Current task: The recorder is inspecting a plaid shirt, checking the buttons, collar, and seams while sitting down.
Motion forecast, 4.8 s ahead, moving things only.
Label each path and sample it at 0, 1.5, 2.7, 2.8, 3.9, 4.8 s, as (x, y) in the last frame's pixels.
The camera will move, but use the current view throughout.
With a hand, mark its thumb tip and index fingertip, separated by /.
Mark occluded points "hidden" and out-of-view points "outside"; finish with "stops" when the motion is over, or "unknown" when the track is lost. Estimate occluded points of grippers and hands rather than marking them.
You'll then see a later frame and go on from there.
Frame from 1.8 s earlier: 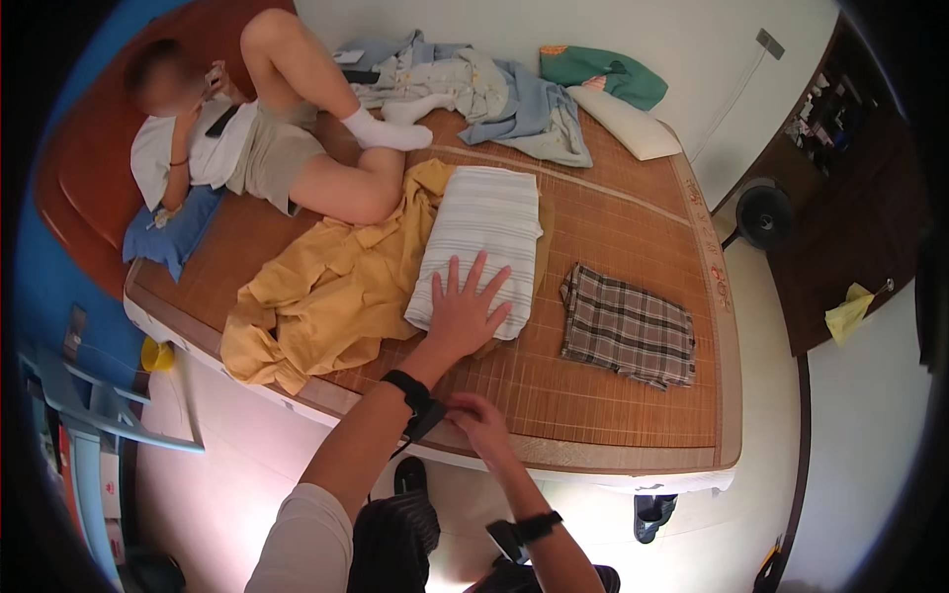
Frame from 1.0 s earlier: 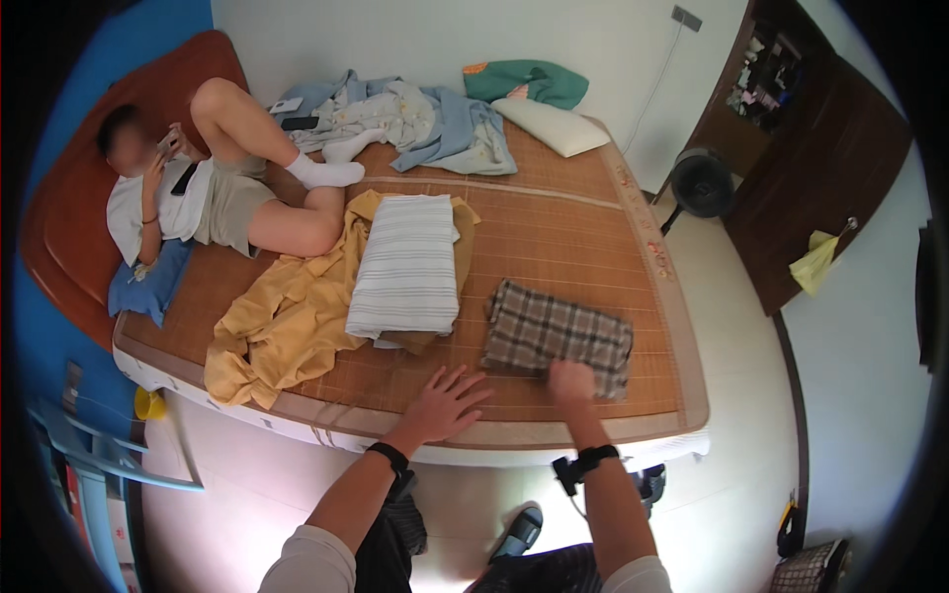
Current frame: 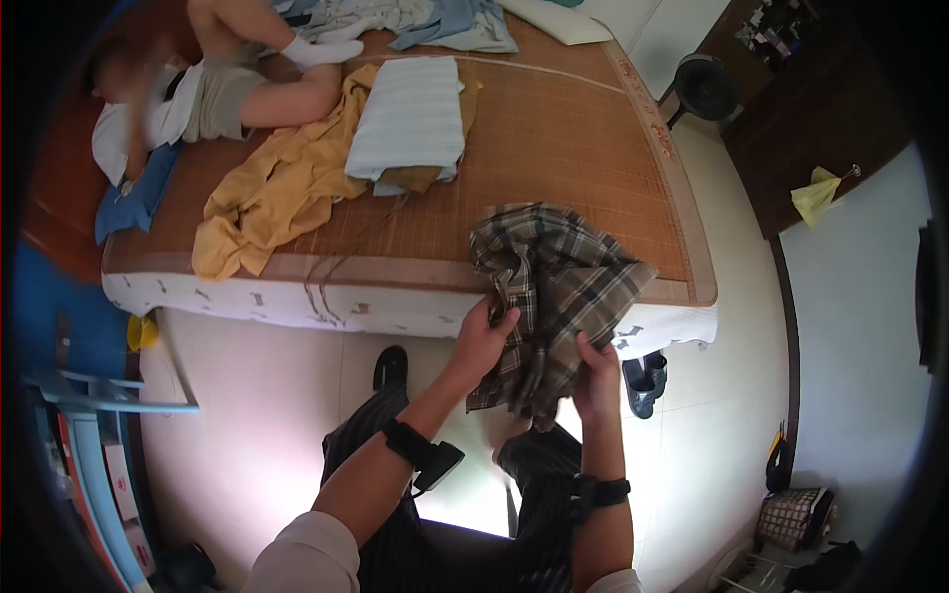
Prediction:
brown plaid shirt: (555, 296) (507, 271) (531, 272) (532, 269) (512, 258) (509, 270)
left hand: (517, 309)/(505, 291) (475, 306)/(475, 279) (480, 294)/(482, 279) (474, 291)/(478, 277) (490, 303)/(485, 293) (496, 317)/(492, 313)
right hand: (583, 333)/(579, 316) (387, 300)/(411, 231) (505, 324)/(508, 295) (502, 321)/(503, 294) (511, 301)/(523, 292) (496, 316)/(502, 313)

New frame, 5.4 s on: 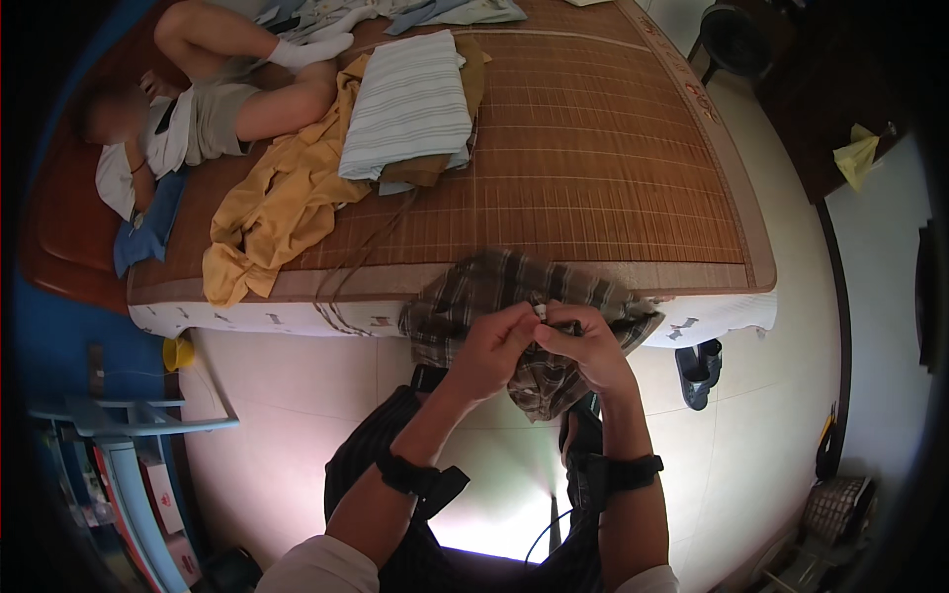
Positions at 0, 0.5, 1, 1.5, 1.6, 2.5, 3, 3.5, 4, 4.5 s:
brown plaid shirt: (526, 294) (542, 334) (539, 331) (535, 333) (530, 328) (546, 332) (544, 363) (557, 374) (552, 384) (546, 384)
left hand: (537, 318)/(525, 339) (527, 312)/(516, 329) (531, 328)/(525, 317) (522, 322)/(513, 320) (513, 326)/(502, 331) (538, 335)/(528, 327) (542, 343)/(539, 328) (542, 349)/(548, 337) (536, 340)/(546, 330) (542, 327)/(535, 310)
right hand: (529, 332)/(533, 340) (523, 349)/(539, 333) (535, 330)/(547, 312) (534, 335)/(535, 319) (528, 343)/(530, 332) (539, 341)/(547, 326) (544, 332)/(543, 336) (554, 318)/(550, 350) (551, 315)/(537, 343) (550, 311)/(541, 328)

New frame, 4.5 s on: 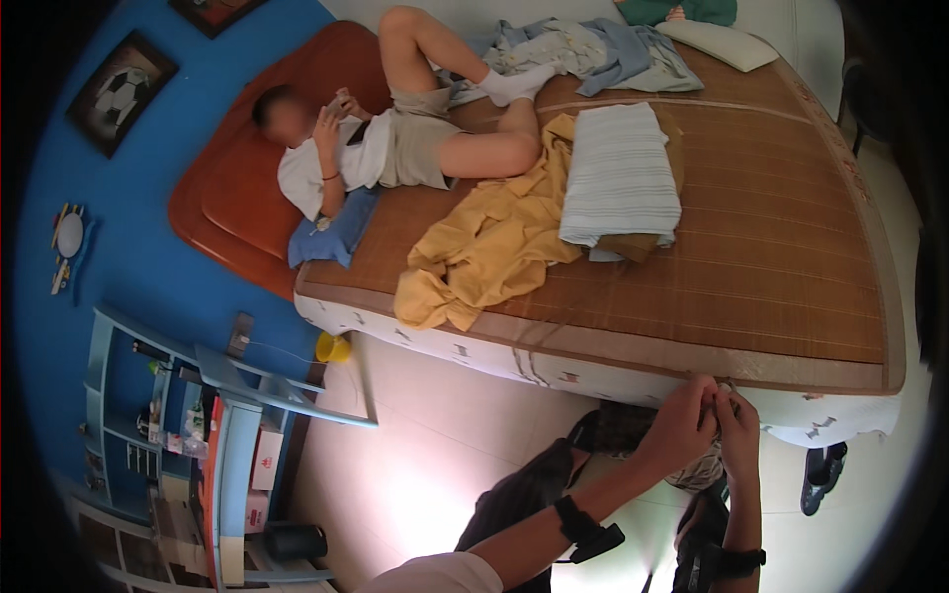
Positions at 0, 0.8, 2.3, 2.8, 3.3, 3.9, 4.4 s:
brown plaid shirt: (700, 460) (693, 461) hidden hidden hidden (678, 442) (688, 438)
left hand: (711, 407)/(709, 389) (707, 405)/(701, 388) (611, 353)/(720, 334) (626, 394)/(724, 387) (669, 429)/(754, 440) (695, 390)/(681, 394) (694, 383)/(684, 391)
right hand: (720, 392)/(709, 407) (714, 394)/(709, 410) (710, 397)/(711, 399) (712, 398)/(714, 402) (698, 396)/(702, 401) (695, 401)/(691, 402) (707, 384)/(689, 400)

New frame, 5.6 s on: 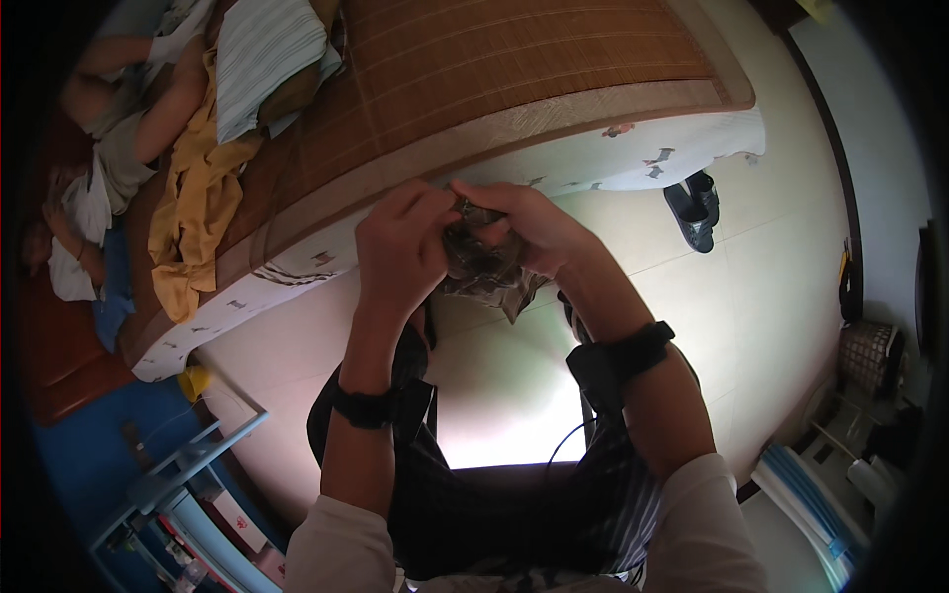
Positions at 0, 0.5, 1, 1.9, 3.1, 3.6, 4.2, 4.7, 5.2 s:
brown plaid shirt: (486, 261) (473, 240) (474, 248) (477, 252) (479, 247) (477, 247) (461, 253) (503, 190) (554, 153)
left hand: (438, 213)/(444, 208) (432, 190)/(433, 185) (442, 191)/(445, 192) (433, 182)/(439, 187) (442, 185)/(449, 191) (438, 182)/(443, 191) (411, 168)/(417, 176) (499, 203)/(472, 195) (527, 190)/(503, 149)
right hand: (459, 176)/(446, 212) (458, 186)/(448, 197) (452, 211)/(458, 203) (454, 184)/(444, 196) (460, 199)/(462, 188) (457, 191)/(463, 185) (458, 225)/(448, 221) (539, 140)/(522, 135) (581, 136)/(574, 126)

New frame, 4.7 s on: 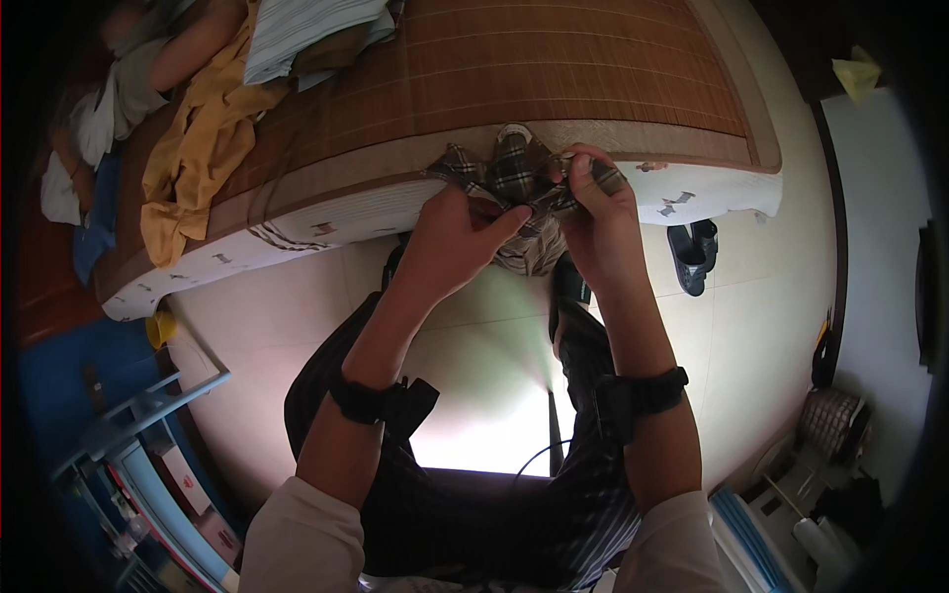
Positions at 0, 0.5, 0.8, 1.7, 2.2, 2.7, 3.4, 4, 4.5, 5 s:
brown plaid shirt: (526, 200) (578, 172) (520, 154) (550, 171) (547, 167) (543, 162) (513, 170) (505, 187) (508, 159) (502, 159)
left hand: (518, 212)/(490, 197) (546, 203)/(531, 157) (528, 188)/(513, 139) (554, 197)/(521, 154) unknown
right hand: (578, 159)/(561, 150) (607, 161)/(600, 149) (520, 176)/(530, 171) (532, 200)/(542, 180) unknown

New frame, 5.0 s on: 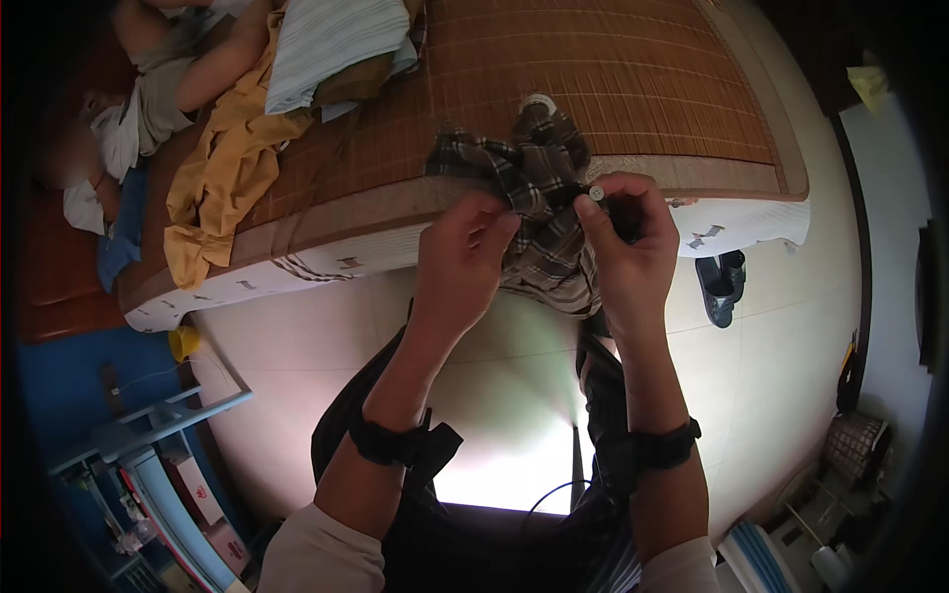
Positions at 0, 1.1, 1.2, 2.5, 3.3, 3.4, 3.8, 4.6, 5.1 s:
brown plaid shirt: (537, 200) (527, 177) (527, 177) (545, 185) (536, 177) (535, 176) (525, 186) (546, 201) (530, 205)
left hand: (513, 221)/(508, 219) (518, 232)/(508, 229) (517, 231)/(507, 228) (496, 231)/(495, 224) (495, 226)/(494, 217) (492, 223)/(491, 213) (497, 209)/(486, 199) (530, 240)/(523, 235) (490, 202)/(488, 206)
right hand: (578, 205)/(594, 195) (532, 249)/(545, 243) (532, 248)/(545, 241) (520, 252)/(533, 242) (530, 254)/(539, 227) (525, 255)/(532, 227) (558, 221)/(555, 203) (617, 197)/(620, 169) (579, 222)/(583, 199)

